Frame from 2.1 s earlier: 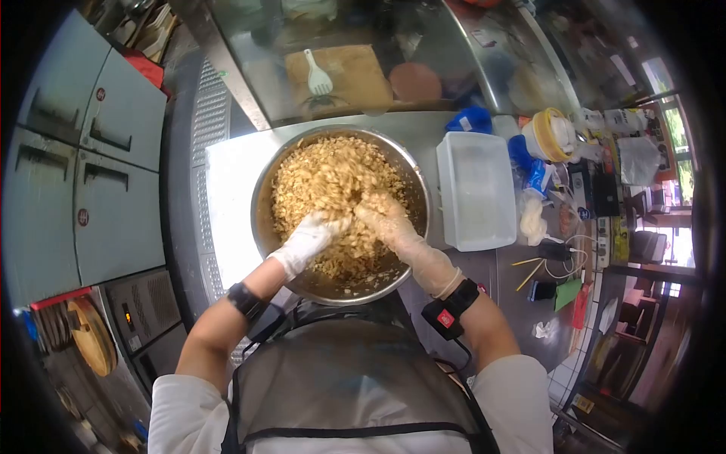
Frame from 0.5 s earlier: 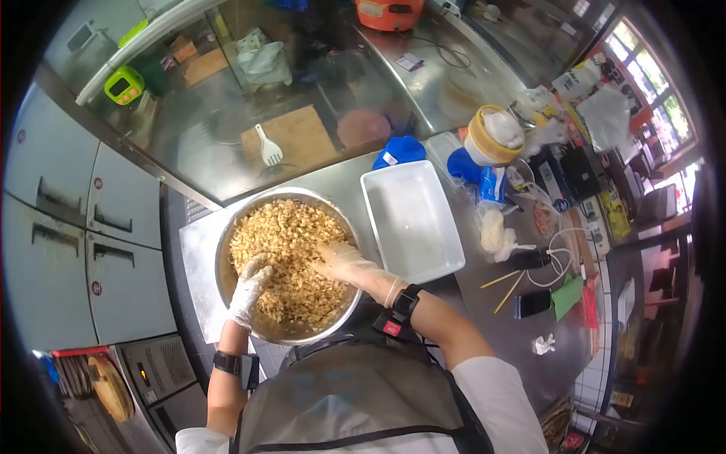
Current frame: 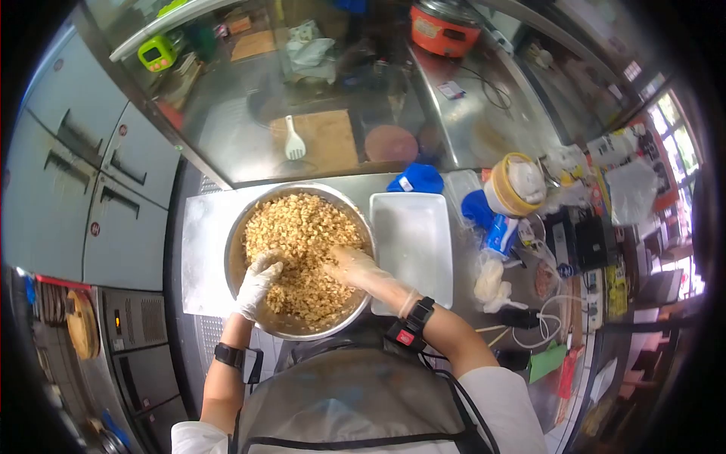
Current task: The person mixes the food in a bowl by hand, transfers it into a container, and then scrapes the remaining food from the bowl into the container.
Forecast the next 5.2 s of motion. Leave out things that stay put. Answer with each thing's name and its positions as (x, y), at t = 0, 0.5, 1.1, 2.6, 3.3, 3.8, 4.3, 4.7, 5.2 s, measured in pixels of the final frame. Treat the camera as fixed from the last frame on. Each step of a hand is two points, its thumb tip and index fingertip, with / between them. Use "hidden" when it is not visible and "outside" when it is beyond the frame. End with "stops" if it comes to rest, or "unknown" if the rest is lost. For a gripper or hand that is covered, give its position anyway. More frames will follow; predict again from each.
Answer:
chopped food mixture: (303, 255) (296, 254) (288, 255) (291, 267) (371, 251) (304, 253) (290, 261) (283, 253) (398, 245)
left hand: (281, 265)/(280, 252) (256, 219)/(258, 216) (260, 237)/(268, 231) (265, 245)/(271, 248) (357, 229)/(357, 215) (275, 257)/(273, 249) (271, 251)/(281, 252) (266, 239)/(270, 234) (385, 225)/(382, 210)
right hand: (327, 267)/(336, 254) (323, 209)/(324, 205) (298, 233)/(297, 233) (290, 242)/(299, 245) (391, 234)/(378, 227) (382, 241)/(373, 237) (300, 245)/(298, 251) (293, 240)/(292, 241) (415, 222)/(404, 218)

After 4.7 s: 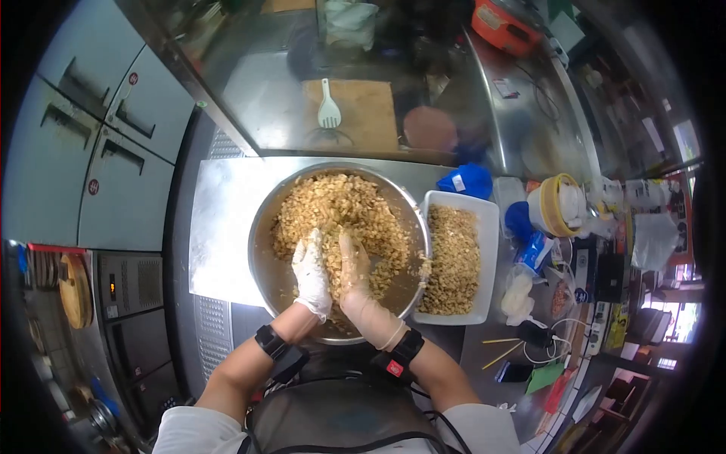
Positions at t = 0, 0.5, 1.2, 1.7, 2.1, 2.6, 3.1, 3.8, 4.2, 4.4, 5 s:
chopped food mixture: (332, 252) (473, 269) (352, 248) (328, 221) (324, 226) (355, 253) (476, 264) (356, 236) stops
left hand: (316, 236)/(318, 228) (465, 246)/(459, 225) (325, 245)/(318, 229) (291, 187)/(305, 187) (305, 206)/(311, 199) (339, 227)/(337, 210) (467, 247)/(460, 225) (425, 295)/(439, 246) (411, 240)/(417, 223) (371, 246)/(375, 221) (338, 273)/(339, 245)
right hand: (345, 237)/(338, 233) (488, 244)/(472, 232) (445, 252)/(447, 250) (379, 242)/(372, 236) (338, 198)/(341, 207) (375, 240)/(372, 217) (484, 247)/(472, 240) (449, 283)/(451, 263) (451, 265)/(456, 252) (439, 294)/(440, 279) (449, 288)/(446, 268)

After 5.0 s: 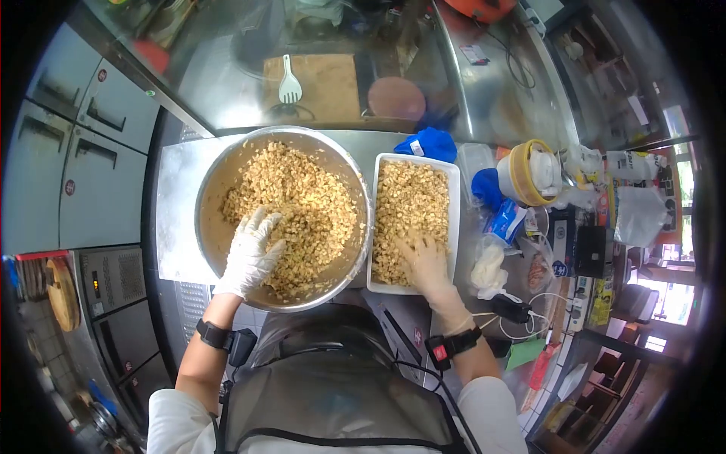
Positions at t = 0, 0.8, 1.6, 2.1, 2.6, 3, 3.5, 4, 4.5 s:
chopped food mixture: (292, 216) (283, 215) (402, 232) (292, 220) (292, 220) (292, 220) (270, 203) (267, 225) (286, 233)
left hand: (284, 246)/(282, 217) (257, 189)/(265, 190) (386, 198)/(391, 181) (343, 203)/(344, 186) (246, 223)/(246, 207) (233, 226)/(234, 215) (243, 169)/(255, 170) (253, 226)/(246, 197) (267, 203)/(268, 204)
right hand: (407, 260)/(403, 239) (290, 185)/(293, 189) (437, 205)/(418, 186) (407, 217)/(414, 203) (406, 284)/(403, 267) (409, 267)/(402, 253) (271, 166)/(279, 155) (236, 202)/(233, 200) (313, 200)/(311, 205)

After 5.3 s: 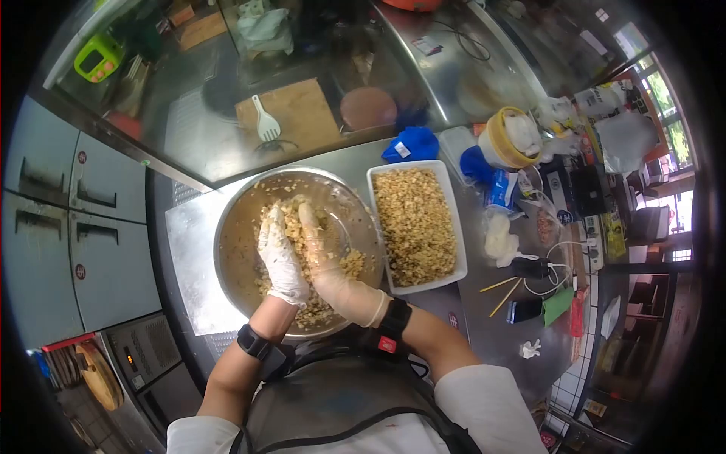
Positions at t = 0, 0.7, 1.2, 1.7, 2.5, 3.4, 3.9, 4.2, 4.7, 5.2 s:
chopped food mixture: (295, 233) (411, 222) (304, 263) (304, 263) (304, 263) (304, 263) (304, 263) (305, 270) (313, 284) (287, 273)
left hand: (274, 221)/(278, 206) (413, 203)/(406, 185) (335, 234)/(341, 214) (287, 254)/(298, 234) (242, 278)/(250, 261) (248, 276)/(251, 263) (259, 231)/(256, 223) (283, 226)/(283, 222) (297, 267)/(299, 263) (269, 229)/(284, 231)
right hand: (301, 211)/(294, 207) (434, 213)/(426, 196) (411, 231)/(403, 208) (424, 279)/(408, 265) (412, 225)/(406, 218) (404, 202)/(400, 182) (324, 215)/(314, 205) (282, 221)/(285, 213) (315, 261)/(319, 264) (298, 232)/(296, 233)

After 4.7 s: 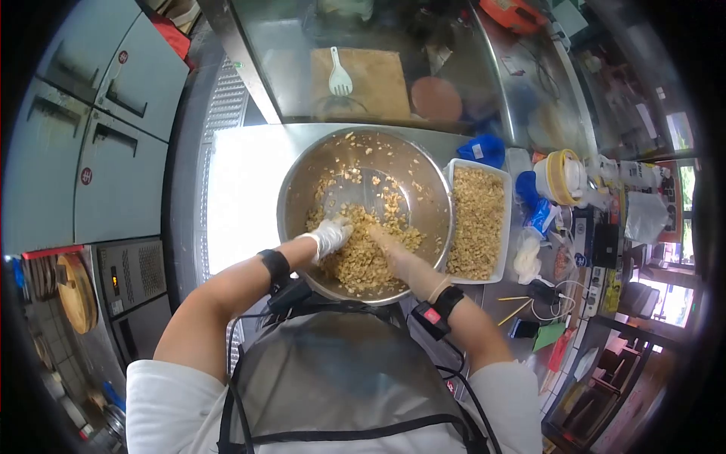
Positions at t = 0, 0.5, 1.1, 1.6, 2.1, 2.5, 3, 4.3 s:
chopped food mixture: (361, 250) (357, 233) (490, 238) (528, 243) (459, 253) stops
left hand: (352, 229)/(352, 225) (355, 184)/(364, 190) (474, 193)/(473, 195) (510, 213)/(495, 208) (501, 222)/(482, 210) (485, 232)/(481, 222) (426, 220)/(428, 214) (389, 200)/(394, 194)
right hand: (376, 229)/(371, 232) (378, 195)/(367, 195) (492, 204)/(467, 195) (517, 230)/(503, 214) (474, 227)/(470, 207) (472, 220)/(471, 201) (481, 258)/(481, 237) (486, 281)/(477, 267)

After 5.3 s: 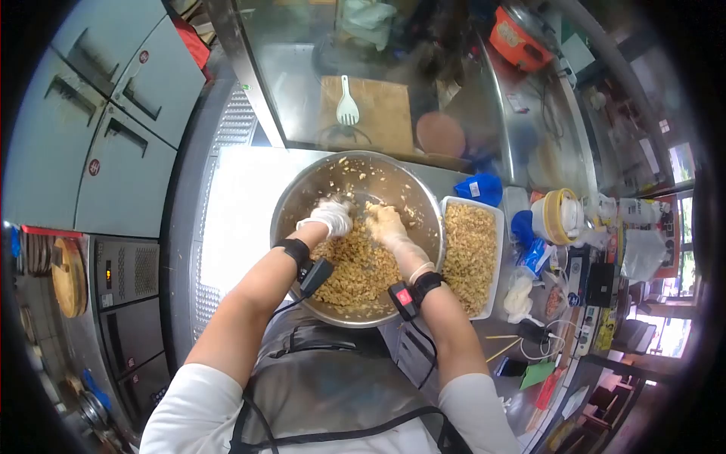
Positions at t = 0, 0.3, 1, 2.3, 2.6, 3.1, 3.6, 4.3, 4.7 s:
chopped food mixture: (356, 263) (348, 278) (340, 278) (466, 241) (341, 282) stops
left hand: (351, 221)/(349, 210) (344, 259)/(347, 252) (350, 248)/(356, 258) (510, 230)/(492, 227) (485, 226)/(474, 223) (484, 232)/(480, 230) (366, 208)/(383, 211) (303, 199)/(341, 213) (312, 199)/(351, 216)
right hand: (368, 221)/(370, 210) (371, 258)/(372, 246) (366, 270)/(353, 254) (491, 272)/(492, 253) (466, 258)/(466, 240) (468, 291)/(473, 267) (471, 275)/(474, 254) (320, 247)/(320, 224) (313, 243)/(314, 229)

